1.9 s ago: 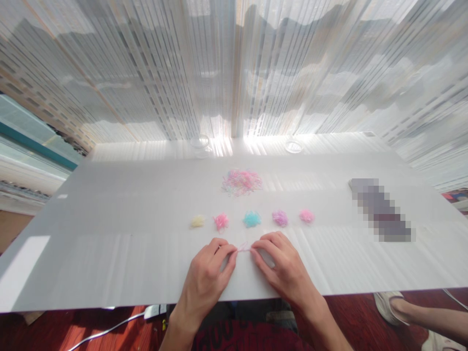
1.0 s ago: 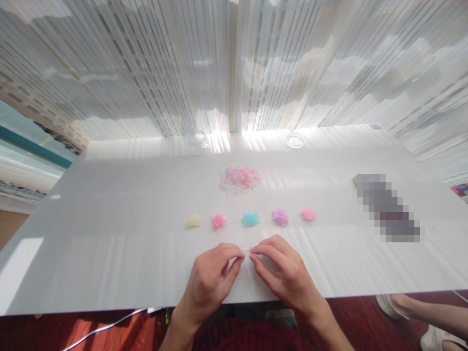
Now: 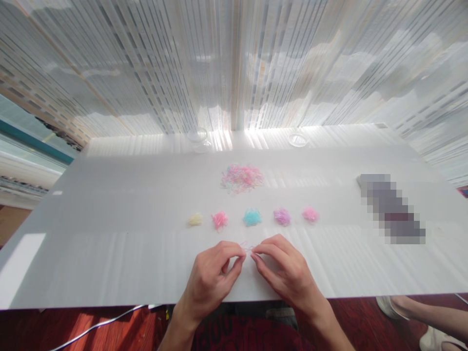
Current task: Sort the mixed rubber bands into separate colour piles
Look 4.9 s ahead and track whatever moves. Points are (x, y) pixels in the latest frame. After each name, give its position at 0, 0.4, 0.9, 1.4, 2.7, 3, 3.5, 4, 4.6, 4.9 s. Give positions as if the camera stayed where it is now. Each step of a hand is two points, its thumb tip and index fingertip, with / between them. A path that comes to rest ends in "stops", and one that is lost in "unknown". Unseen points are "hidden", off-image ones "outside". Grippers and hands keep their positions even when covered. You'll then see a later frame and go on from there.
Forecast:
pink rubber band: (249, 253) (249, 252) (249, 253) (249, 252) (251, 251) (250, 251) (250, 251) (249, 250) (252, 248) (308, 224)
right hand: (258, 255)/(253, 254) (258, 255)/(252, 255) (258, 255)/(253, 255) (258, 255)/(252, 255) (258, 255)/(254, 254) (258, 254)/(253, 254) (258, 253)/(254, 254) (259, 253)/(254, 253) (260, 250)/(256, 252) (311, 228)/(307, 227)

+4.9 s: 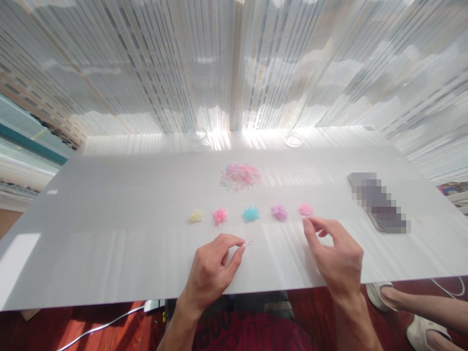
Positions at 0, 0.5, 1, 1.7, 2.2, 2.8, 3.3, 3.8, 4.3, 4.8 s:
pink rubber band: (303, 218) (313, 212) (313, 213) hidden hidden hidden hidden hidden hidden hidden
purple rubber band: hidden hidden hidden hidden (248, 242) (251, 244) (251, 244) (251, 245) (252, 243) (268, 236)
right hand: (307, 222)/(303, 221) (316, 212)/(314, 214) (312, 214)/(313, 215) (287, 235)/(284, 234) (257, 243)/(253, 246) (263, 246)/(255, 248) (260, 246)/(254, 244) (260, 244)/(255, 247) (260, 244)/(255, 247) (276, 237)/(272, 238)

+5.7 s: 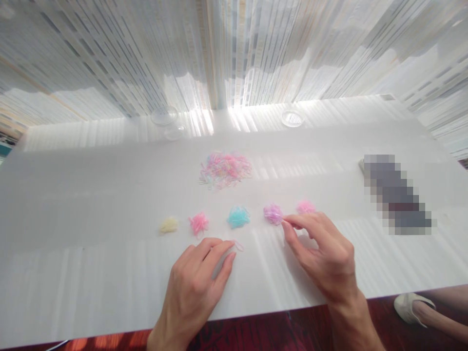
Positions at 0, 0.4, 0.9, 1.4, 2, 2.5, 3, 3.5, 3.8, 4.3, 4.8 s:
pink rubber band: (238, 246) (242, 250) (241, 253) (244, 248) (244, 257) (245, 254) (253, 256) (316, 212) (314, 212) (313, 210) hidden
left hand: (228, 252)/(233, 245) (231, 247)/(236, 244) (230, 249)/(234, 252) (235, 253)/(239, 252) (233, 262)/(242, 261) (232, 261)/(241, 261) (234, 260)/(239, 258) (233, 257)/(240, 255) (233, 257)/(240, 254) (233, 257)/(240, 255) (234, 277)/(244, 278)
right hand: (288, 224)/(285, 225) (259, 254)/(251, 252) (252, 253)/(247, 255) (254, 254)/(247, 254) (252, 258)/(244, 249) (256, 256)/(246, 254) (264, 255)/(260, 260) (319, 212)/(320, 214) (318, 213)/(318, 213) (325, 214)/(316, 205) (324, 214)/(316, 203)

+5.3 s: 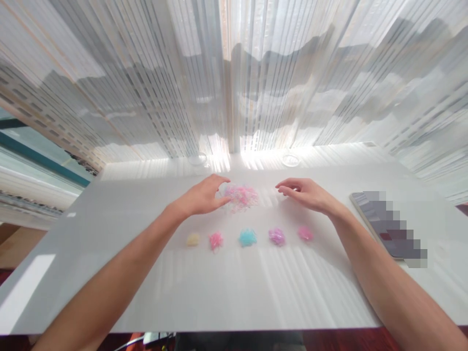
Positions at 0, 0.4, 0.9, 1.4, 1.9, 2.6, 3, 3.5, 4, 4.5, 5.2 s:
left hand: (231, 199)/(229, 183) (242, 199)/(247, 192) (239, 194)/(242, 193) (230, 209)/(235, 190) (232, 195)/(234, 197) (226, 185)/(230, 183) (231, 186)/(233, 189) (247, 197)/(250, 194) (243, 189)/(247, 192) (243, 192)/(246, 193) (231, 210)/(227, 196)

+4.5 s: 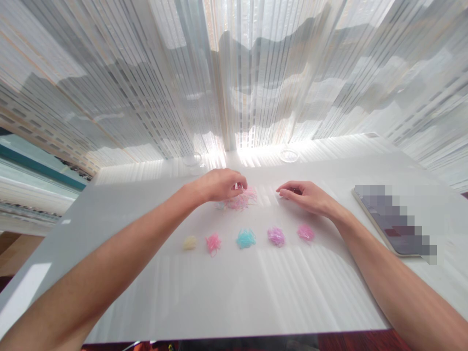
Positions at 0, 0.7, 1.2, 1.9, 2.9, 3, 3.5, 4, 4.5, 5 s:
left hand: (239, 192)/(243, 193) (228, 211)/(224, 197) (223, 200)/(223, 202) (222, 202)/(224, 203) (234, 197)/(235, 195) (236, 202)/(237, 195) (231, 198)/(233, 200) (229, 193)/(231, 195) (226, 192)/(233, 194) (228, 189)/(233, 192)

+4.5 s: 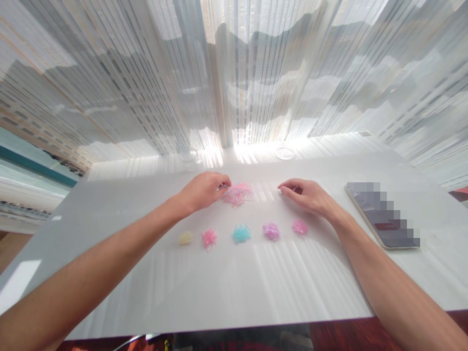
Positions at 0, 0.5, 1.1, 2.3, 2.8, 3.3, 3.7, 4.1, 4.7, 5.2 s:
small bunch of mixed rubber bands: (226, 189) (227, 185) (245, 262) (239, 270) (239, 270) (239, 270) (239, 270) (242, 265) (240, 267) (238, 269)
left hand: (222, 188)/(229, 190) (224, 185)/(229, 187) (237, 263)/(247, 266) (218, 272)/(224, 270) (217, 270)/(223, 267) (218, 273)/(223, 267) (235, 271)/(239, 260) (232, 265)/(238, 265) (230, 268)/(234, 268) (223, 271)/(228, 270)

